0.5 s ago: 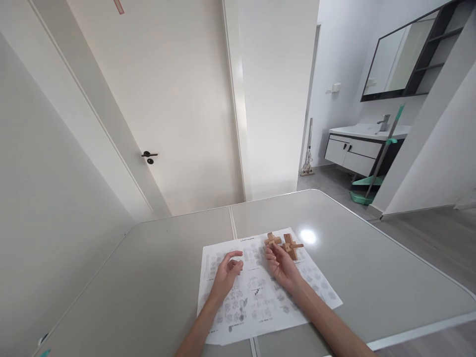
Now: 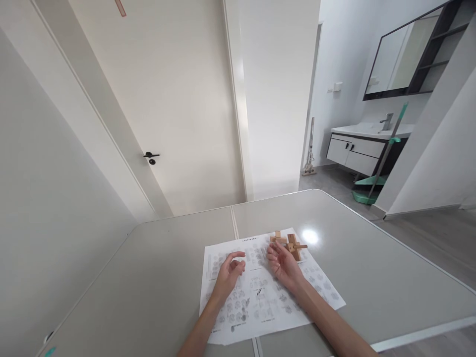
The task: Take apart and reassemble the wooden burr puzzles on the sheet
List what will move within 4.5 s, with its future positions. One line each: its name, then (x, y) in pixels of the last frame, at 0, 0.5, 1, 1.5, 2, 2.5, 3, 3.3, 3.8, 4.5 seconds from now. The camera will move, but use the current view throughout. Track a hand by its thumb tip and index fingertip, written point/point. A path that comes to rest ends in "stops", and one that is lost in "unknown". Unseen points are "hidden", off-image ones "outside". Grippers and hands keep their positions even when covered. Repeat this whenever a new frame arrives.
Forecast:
right hand: (274, 241)/(275, 246) (268, 246)/(270, 251) (267, 247)/(270, 252) (266, 247)/(270, 252) (266, 248)/(270, 253) (266, 247)/(270, 253) (267, 246)/(271, 253) (268, 244)/(273, 255) (280, 238)/(280, 254) (290, 237)/(285, 249)

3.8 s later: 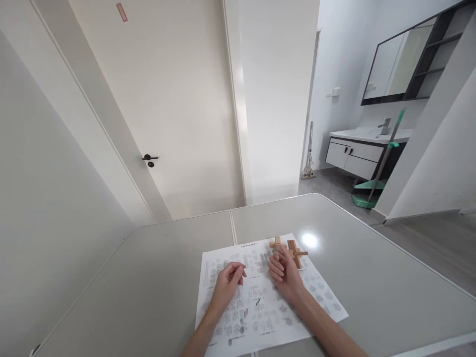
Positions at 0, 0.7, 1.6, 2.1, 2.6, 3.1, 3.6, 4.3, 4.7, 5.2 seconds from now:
brown flat-slat wooden cross puzzle: (295, 253) (294, 250) (279, 252) (256, 279) (248, 273) (241, 265) (246, 268) (244, 266) stops
left hand: (242, 267)/(247, 270) (242, 266)/(246, 271) (243, 265)/(246, 269) (262, 307)/(252, 261) (254, 293)/(245, 258) (247, 277)/(238, 255) (250, 281)/(242, 257) (248, 279)/(241, 255) (249, 279)/(241, 257) (245, 277)/(240, 258)
right hand: (281, 245)/(280, 261) (291, 244)/(286, 256) (264, 254)/(265, 267) (252, 286)/(250, 295) (251, 282)/(253, 287) (250, 275)/(246, 270) (253, 283)/(251, 282) (250, 276)/(246, 276) (251, 275)/(247, 274) (251, 273)/(246, 271)

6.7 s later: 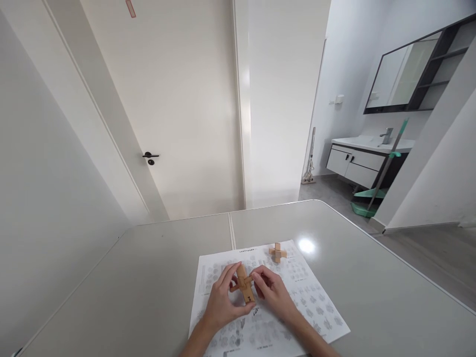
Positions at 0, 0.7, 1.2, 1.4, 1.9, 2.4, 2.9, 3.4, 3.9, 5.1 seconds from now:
brown flat-slat wooden cross puzzle: (245, 284) (241, 285) (243, 286) (242, 286) (241, 285) (243, 282) (246, 268) (245, 268) (242, 264) (239, 267)
left hand: (251, 304)/(243, 263) (244, 297)/(241, 264) (248, 301)/(243, 266) (248, 303)/(239, 265) (246, 301)/(240, 266) (250, 303)/(238, 262) (245, 280)/(247, 287) (244, 276)/(246, 285) (234, 267)/(238, 274) (240, 274)/(243, 284)
right hand: (255, 273)/(253, 283) (249, 283)/(246, 281) (250, 281)/(248, 283) (251, 278)/(248, 282) (250, 279)/(247, 284) (253, 273)/(255, 284) (258, 269)/(257, 279) (256, 270)/(255, 280) (258, 268)/(257, 279) (253, 278)/(255, 286)

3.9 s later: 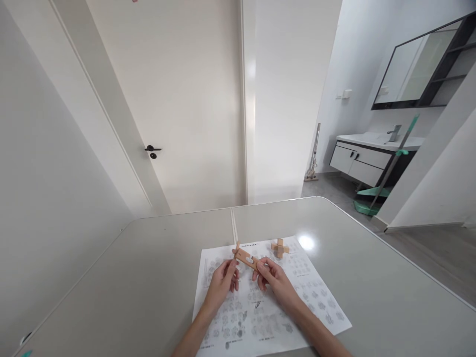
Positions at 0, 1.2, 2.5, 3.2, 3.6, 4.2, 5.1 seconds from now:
brown flat-slat wooden cross puzzle: (244, 258) (241, 261) (249, 267) (252, 264) (252, 267) stops
left hand: (236, 261)/(239, 268) (242, 267)/(245, 278) (248, 276)/(243, 292) (249, 275)/(242, 292) (251, 277)/(246, 296) (251, 280)/(247, 304) (252, 282)/(246, 304)
right hand: (261, 262)/(259, 273) (255, 272)/(256, 279) (254, 269)/(255, 280) (260, 263)/(252, 268) (259, 265)/(251, 263) (260, 268)/(250, 260) (259, 268)/(255, 272)

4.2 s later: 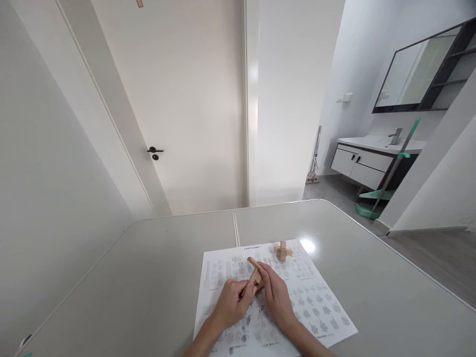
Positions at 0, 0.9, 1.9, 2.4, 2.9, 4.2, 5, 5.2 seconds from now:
brown flat-slat wooden cross puzzle: (256, 272) (256, 272) (254, 275) (255, 278) (244, 272) (245, 274) (216, 260) (213, 261)
left hand: (255, 283)/(251, 308) (255, 285)/(249, 307) (245, 275)/(243, 286) (256, 296)/(255, 276) (235, 272)/(236, 260) (247, 285)/(248, 279) (223, 266)/(223, 259) (228, 269)/(232, 261)
right hand: (264, 271)/(253, 263) (263, 271)/(258, 275) (270, 259)/(266, 270) (268, 260)/(263, 270) (254, 274)/(255, 286) (257, 279)/(249, 280) (258, 277)/(254, 276) (260, 274)/(256, 272)

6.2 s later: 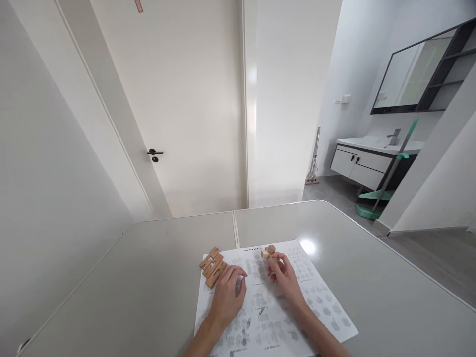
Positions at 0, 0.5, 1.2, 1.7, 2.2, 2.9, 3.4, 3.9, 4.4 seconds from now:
light wooden burr puzzle: (269, 253) (248, 277) (249, 278) (249, 278) (250, 279) (254, 277) (250, 276) (246, 273) (247, 273)
left hand: (243, 279)/(248, 281) (250, 283)/(255, 272) (255, 290)/(249, 266) (255, 292)/(250, 266) (259, 296)/(254, 270) (249, 276)/(253, 268) (245, 273)/(247, 269) (230, 262)/(235, 266) (237, 265)/(240, 273)
right hand: (270, 259)/(271, 261) (258, 277)/(260, 283) (250, 287)/(254, 272) (252, 290)/(252, 272) (254, 292)/(254, 270) (249, 286)/(251, 269) (249, 291)/(250, 269) (254, 287)/(257, 271) (254, 281)/(256, 267)

